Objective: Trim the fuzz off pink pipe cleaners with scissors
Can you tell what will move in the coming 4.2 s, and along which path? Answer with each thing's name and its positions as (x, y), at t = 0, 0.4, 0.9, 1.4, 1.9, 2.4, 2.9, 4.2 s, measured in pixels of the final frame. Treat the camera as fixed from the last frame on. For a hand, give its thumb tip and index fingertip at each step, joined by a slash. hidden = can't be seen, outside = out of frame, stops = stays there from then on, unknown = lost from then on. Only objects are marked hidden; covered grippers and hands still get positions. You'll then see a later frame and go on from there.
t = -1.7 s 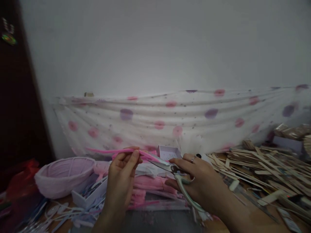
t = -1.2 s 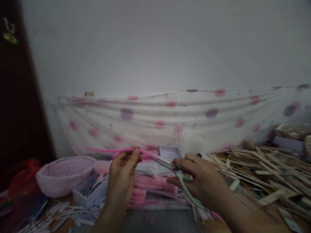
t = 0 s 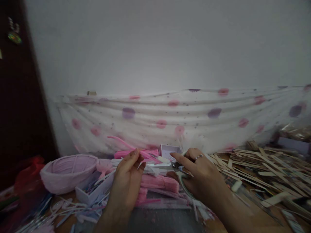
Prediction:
white-handled scissors: (180, 170) (180, 171) (180, 171) (189, 175) (182, 181) (182, 179) (181, 175) (181, 174)
right hand: (173, 170)/(172, 156) (171, 170)/(172, 157) (171, 171)/(173, 161) (177, 184)/(174, 169) (168, 192)/(173, 182) (168, 188)/(173, 180) (168, 179)/(170, 164) (170, 183)/(171, 163)

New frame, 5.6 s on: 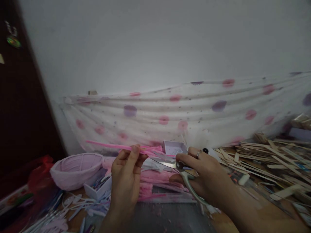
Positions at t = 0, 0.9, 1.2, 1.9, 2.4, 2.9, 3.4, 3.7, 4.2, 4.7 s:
white-handled scissors: (184, 171) (184, 171) (184, 171) (190, 166) (190, 166) (193, 164) (181, 166) (181, 165) (181, 168) (182, 169)
left hand: (138, 146)/(135, 151) (140, 148)/(135, 151) (139, 147)/(135, 152) (137, 145)/(135, 150) (141, 146)/(141, 147) (137, 146)/(135, 143) (136, 145)/(133, 146) (141, 146)/(138, 149) (140, 145)/(135, 148) (139, 145)/(135, 147)
right hand: (172, 175)/(176, 163) (173, 180)/(175, 162) (172, 174)/(176, 163) (178, 169)/(178, 153) (177, 172)/(175, 167) (179, 170)/(178, 166) (173, 168)/(171, 154) (173, 168)/(172, 154) (172, 174)/(171, 157) (172, 175)/(172, 159)

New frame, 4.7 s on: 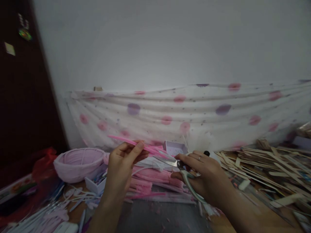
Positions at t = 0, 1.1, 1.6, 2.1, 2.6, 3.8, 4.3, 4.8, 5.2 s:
left hand: (144, 143)/(140, 145) (142, 142)/(137, 145) (140, 143)/(134, 146) (139, 142)/(134, 144) (140, 141)/(135, 145) (142, 143)/(137, 139) (142, 142)/(137, 139) (147, 144)/(143, 142) (147, 144)/(141, 143)
right hand: (174, 175)/(175, 159) (175, 176)/(175, 155) (176, 172)/(177, 156) (175, 174)/(177, 161) (177, 171)/(178, 161) (178, 173)/(179, 163) (178, 173)/(179, 164) (174, 178)/(179, 166) (175, 176)/(173, 158)

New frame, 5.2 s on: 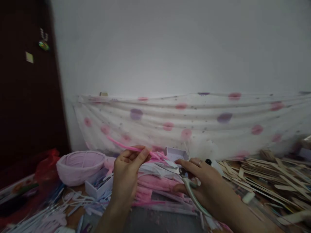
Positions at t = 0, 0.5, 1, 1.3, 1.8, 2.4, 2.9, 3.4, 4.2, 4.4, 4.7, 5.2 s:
pink pipe cleaner: (149, 153) (149, 153) (149, 153) (124, 147) (141, 152) (141, 151) (151, 158) (162, 159) (186, 160) (197, 159) (199, 158) (177, 169)
white-handled scissors: (186, 177) (185, 179) (186, 178) (195, 171) (194, 177) (187, 171) (176, 177) (184, 170) (200, 160) (217, 157) (216, 157) (191, 164)
left hand: (149, 149)/(143, 148) (149, 150)/(142, 149) (148, 150)/(142, 149) (136, 143)/(138, 140) (158, 153)/(151, 147) (141, 144)/(145, 147) (147, 149)/(152, 145) (164, 154)/(166, 158) (184, 175)/(182, 183) (175, 178)/(173, 184) (164, 164)/(164, 168) (180, 174)/(178, 182)
right hand: (175, 183)/(174, 165) (176, 183)/(176, 171) (177, 181)/(179, 172) (187, 178)/(186, 157) (195, 175)/(185, 162) (174, 171)/(179, 171) (164, 184)/(168, 176) (169, 177)/(174, 168) (183, 162)/(189, 156) (197, 155)/(204, 151) (197, 156)/(201, 152) (176, 166)/(179, 163)

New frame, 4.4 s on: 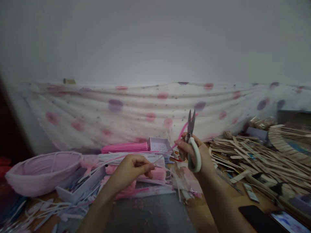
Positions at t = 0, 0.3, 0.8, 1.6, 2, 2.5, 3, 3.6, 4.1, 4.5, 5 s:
pink pipe cleaner: (175, 146) (177, 144) (157, 158) (138, 147) (133, 149) (120, 146) (119, 148) (120, 147) (120, 146) (121, 144) (124, 143)
white-handled scissors: (191, 142) (191, 142) (169, 151) (164, 160) (164, 161) (159, 166) (156, 169) (155, 169) (156, 169) (163, 163) (167, 156)
left hand: (155, 166)/(154, 172) (144, 155)/(144, 158) (159, 163)/(157, 170) (136, 145)/(137, 147) (129, 143)/(128, 147) (116, 141)/(112, 144) (113, 142)/(108, 145) (116, 141)/(111, 144) (115, 141)/(109, 144) (116, 140)/(112, 142) (120, 140)/(120, 142)
right hand: (175, 142)/(181, 138) (175, 143)/(179, 138) (156, 155)/(159, 152) (150, 168)/(154, 161) (150, 168)/(152, 163) (147, 170)/(150, 151) (146, 168)/(149, 155) (144, 171)/(148, 160) (144, 170)/(149, 162) (152, 166)/(153, 155) (153, 159)/(153, 156)

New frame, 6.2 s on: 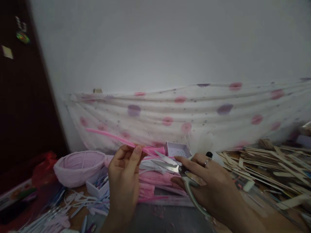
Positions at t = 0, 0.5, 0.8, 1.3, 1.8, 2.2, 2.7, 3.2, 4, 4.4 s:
pink pipe cleaner: (143, 150) (144, 151) (145, 151) (144, 151) (158, 156) (153, 156) (143, 155) (143, 155) (142, 154) (147, 154)
white-handled scissors: (186, 175) (185, 175) (185, 175) (186, 174) (193, 172) (195, 170) (193, 174) (186, 177) stops
left hand: (140, 146)/(136, 148) (141, 147)/(135, 149) (141, 147)/(134, 148) (141, 147)/(134, 148) (161, 153)/(155, 156) (147, 146)/(145, 147) (140, 142)/(136, 140) (138, 143)/(135, 141) (137, 142)/(135, 140) (146, 147)/(142, 144)
right hand: (174, 178)/(175, 160) (176, 175)/(176, 162) (175, 175)/(176, 162) (175, 174)/(178, 163) (177, 175)/(179, 166) (179, 176)/(181, 170) (182, 182)/(182, 158) (175, 186)/(174, 164) (174, 183)/(174, 167) (174, 181)/(176, 165)

